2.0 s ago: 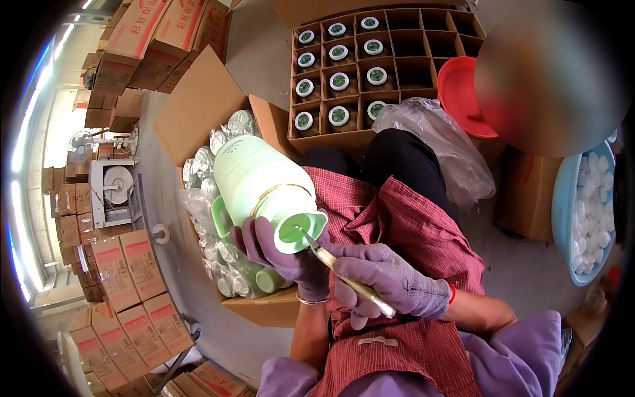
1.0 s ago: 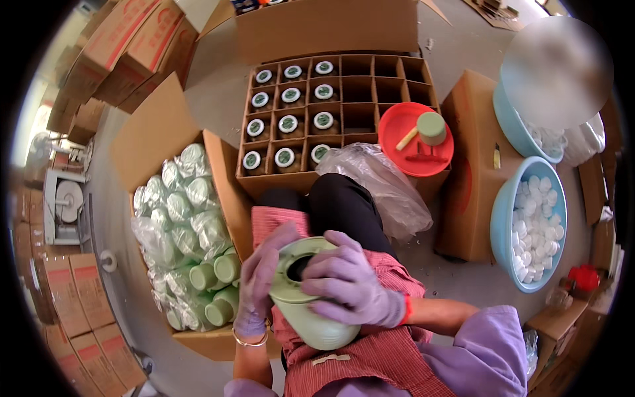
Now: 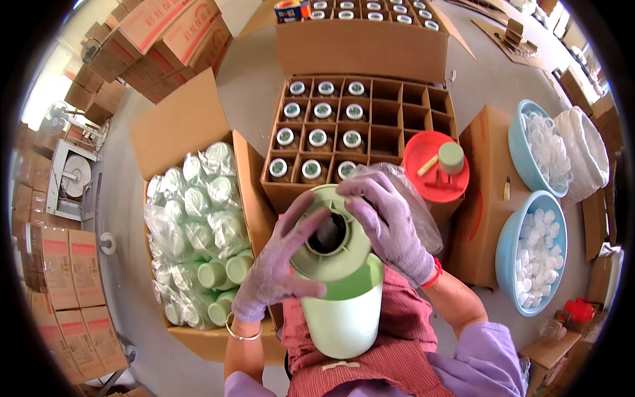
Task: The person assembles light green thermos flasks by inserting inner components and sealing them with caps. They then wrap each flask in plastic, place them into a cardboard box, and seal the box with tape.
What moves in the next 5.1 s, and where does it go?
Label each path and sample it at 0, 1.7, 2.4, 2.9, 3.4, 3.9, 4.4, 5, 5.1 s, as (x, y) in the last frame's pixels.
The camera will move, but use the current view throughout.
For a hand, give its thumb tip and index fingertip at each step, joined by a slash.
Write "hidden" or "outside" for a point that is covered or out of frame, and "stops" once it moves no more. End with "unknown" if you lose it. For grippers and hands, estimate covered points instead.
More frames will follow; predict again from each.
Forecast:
light green thermos body: (342, 313) (342, 313) (342, 313) (325, 300) (342, 289) (342, 289) (342, 289) (304, 322) (296, 313)
round green thermos base with black center: (327, 234) (315, 179) (297, 173) (388, 125) (393, 128) stops
silver glass thermos liner: (347, 171) (347, 171) (347, 171) (347, 171) (349, 173) (343, 136) (340, 200) (312, 266) (308, 274)
left hand: (331, 295)/(323, 210) (325, 225)/(309, 167) (313, 217)/(288, 158) (322, 353)/(329, 333) (250, 245)/(294, 249) (298, 132)/(337, 131) (292, 162)/(316, 147) (248, 307)/(269, 291) (247, 304)/(268, 290)
right hand: (348, 210)/(347, 189) (327, 151)/(307, 182) (299, 200)/(296, 149) (385, 134)/(390, 111) (349, 183)/(345, 167) (364, 159)/(364, 112) (404, 241)/(384, 200) (362, 343)/(338, 301) (348, 340)/(311, 287)

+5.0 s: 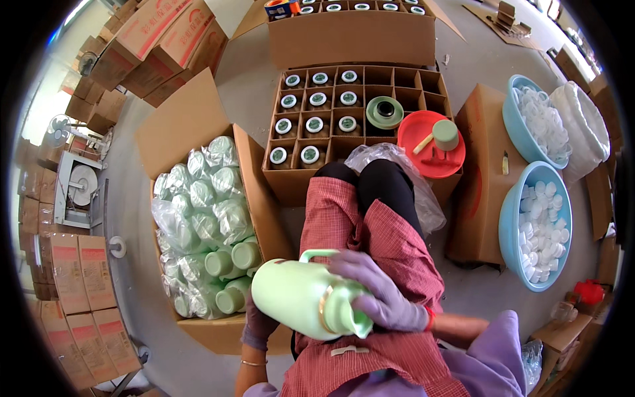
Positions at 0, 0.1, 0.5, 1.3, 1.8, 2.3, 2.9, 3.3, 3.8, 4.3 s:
light green thermos body: (306, 298) (297, 288) (285, 280) (343, 237) (348, 225) (349, 246) (356, 262) (356, 276) (388, 286) (384, 302)
round green thermos base with black center: (384, 111) (384, 111) (384, 111) (384, 111) (379, 109) (347, 130) (342, 222) (347, 245) (399, 251) (414, 286)
silver glass thermos liner: (306, 237) (303, 246) (295, 275) (340, 223) (344, 214) (349, 234) hidden hidden hidden hidden
left hand: (252, 289)/(273, 274) (252, 287)/(273, 274) (260, 276)/(276, 264) (334, 254)/(334, 215) (350, 230)/(338, 200) (366, 167)/(347, 116) (331, 256)/(335, 217) (345, 271)/(342, 234) (339, 251)/(340, 233) (375, 279)/(377, 261)
right hand: (360, 311)/(335, 270) (343, 303)/(306, 252) (303, 311)/(276, 245) (390, 228)/(386, 214) (381, 118)/(368, 99) (347, 134)/(342, 113) (378, 176)/(364, 171) (341, 231)/(324, 218) (393, 259)/(365, 220) (404, 304)/(377, 260)

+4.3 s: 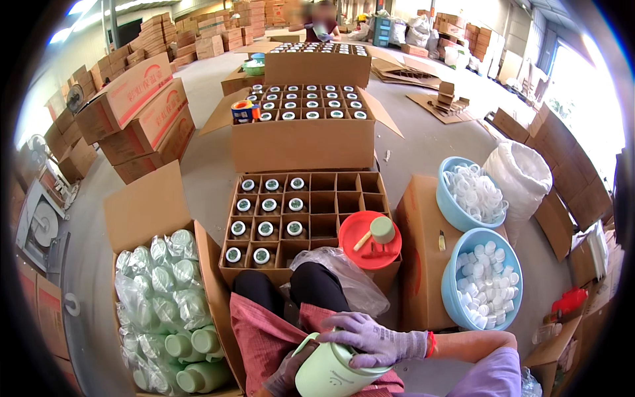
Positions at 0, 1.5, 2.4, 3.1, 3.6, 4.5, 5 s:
light green thermos body: (335, 371) (302, 284) (297, 296) (250, 305) (250, 306) (272, 317) (309, 352)
round green thermos base with black center: (357, 353) (354, 276) (342, 279) (267, 280) (273, 290) (307, 299) (314, 322)
red T-shaped key tool: (377, 252) (377, 252) (377, 252) (363, 253) (347, 253) (322, 277) (346, 246)
left hand: (327, 357)/(327, 342) (278, 287)/(284, 276) (254, 278)/(265, 273) (208, 295)/(213, 288) (216, 293)/(218, 288) (228, 306)/(227, 296) (275, 362)/(272, 333)
right hand: (350, 367)/(321, 337) (341, 247)/(320, 247) (351, 305)/(318, 250) (366, 254)/(369, 250) (340, 264)/(337, 258) (312, 298)/(318, 285) (341, 258)/(343, 254)

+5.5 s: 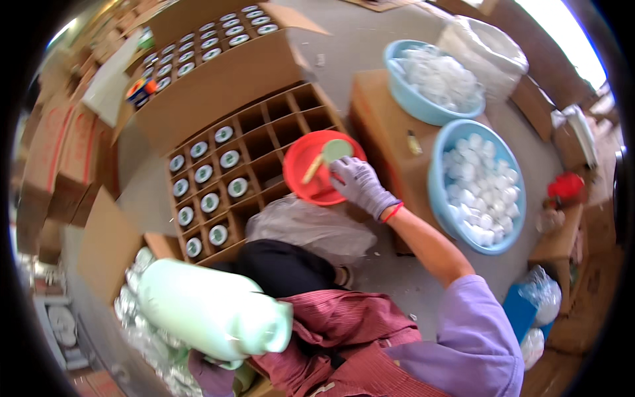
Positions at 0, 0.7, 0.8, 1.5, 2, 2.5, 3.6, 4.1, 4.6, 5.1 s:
light green thermos body: (210, 310) (210, 279) (211, 278) (195, 275) (194, 254) (193, 268) (295, 351) stops
light green cup cap: (337, 152) (337, 152) (337, 152) (337, 152) (339, 152) (238, 273) (248, 328) stops
white stopper: hidden (427, 152) (344, 236) (261, 252) (245, 220) hidden hidden hidden hidden hidden
clear plastic bag: hidden hidden hidden hidden hidden hidden (212, 394) (135, 372) (135, 251) (221, 293)
left hand: (201, 347)/(206, 333) (210, 329)/(214, 319) (213, 326)/(218, 315) (217, 317)/(217, 304) (201, 298)/(199, 283) (199, 311)/(202, 295) (220, 391)/outside (115, 358)/(108, 344) (198, 261)/(159, 258) (257, 338)/(237, 315)
right hand: (336, 177)/(338, 167) (432, 168)/(430, 146) (365, 229)/(358, 191) (250, 285)/(256, 204) (336, 165)/(332, 141) (269, 291)/(241, 259) (266, 312)/(239, 280) (216, 325)/(171, 305) (190, 221)/(195, 218) (309, 278)/(303, 272)

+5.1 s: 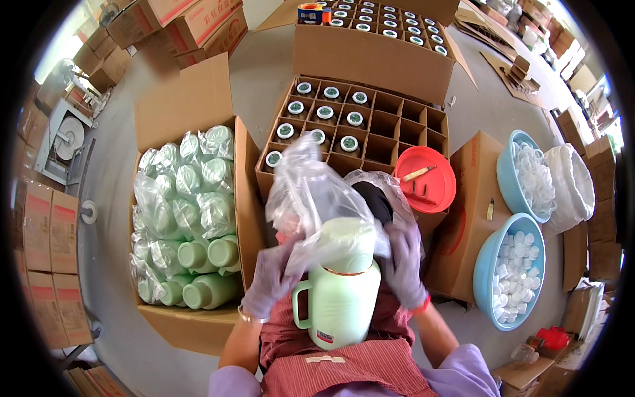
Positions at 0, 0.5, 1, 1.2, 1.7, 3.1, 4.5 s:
light green thermos body: (339, 298) (339, 298) (328, 300) (278, 316) (210, 293) (233, 290) (233, 290)
light green cup cap: (347, 244) (347, 244) (325, 256) (219, 294) (182, 282) hidden hidden
clear plastic bag: (317, 203) (330, 247) (321, 281) (249, 315) (199, 293) (233, 290) (233, 290)
light green thermos body: (219, 290) (219, 290) (219, 290) (219, 290) hidden (284, 332) (343, 295)
light green cup cap: (196, 295) (196, 295) (196, 295) (196, 295) hidden (236, 247) (437, 196)
left hand: (309, 264)/(303, 234) (284, 320)/(276, 294) (298, 305)/(296, 283) (253, 330)/(252, 313) (209, 311)/(206, 303) (200, 264)/(237, 195) (338, 279)/(333, 245)
right hand: (386, 246)/(388, 236) (375, 318)/(371, 309) (377, 344)/(374, 339) (352, 342)/(349, 335) (245, 290)/(228, 270) (239, 333)/(240, 241) (419, 174)/(424, 174)

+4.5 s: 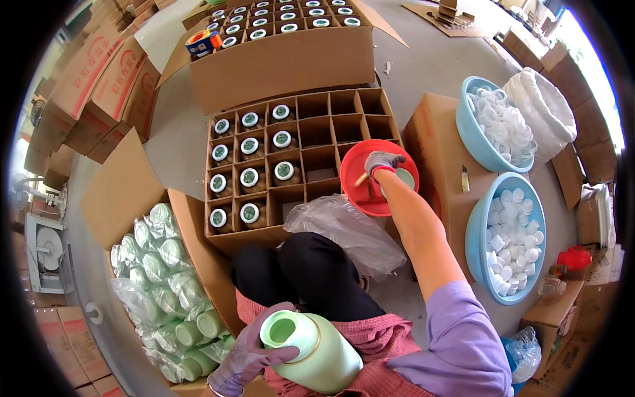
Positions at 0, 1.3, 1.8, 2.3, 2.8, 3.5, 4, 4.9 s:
round green thermos base with black center: hidden hidden hidden hidden hidden (288, 324) (289, 320) (246, 272)
small knife with pale yellow handle: (362, 178) (303, 306) (290, 326) (306, 366) (351, 190) (375, 180) stops
light green thermos body: (317, 353) (217, 292) (212, 295) (208, 294) (183, 284) (262, 322) (311, 337) (311, 337)
left hand: (298, 354)/(289, 311) (287, 322)/(260, 316) (279, 318)/(247, 319) (273, 338)/(230, 323) (203, 337)/(151, 327) (266, 311)/(274, 284) (261, 325)/(264, 296) (285, 306)/(273, 279)
right hand: (373, 166)/(379, 164) (325, 334)/(317, 317) (302, 343)/(308, 345) (279, 357)/(259, 373) (352, 213)/(351, 204) (296, 366)/(282, 351) (339, 304)/(331, 287) (254, 273)/(237, 242)

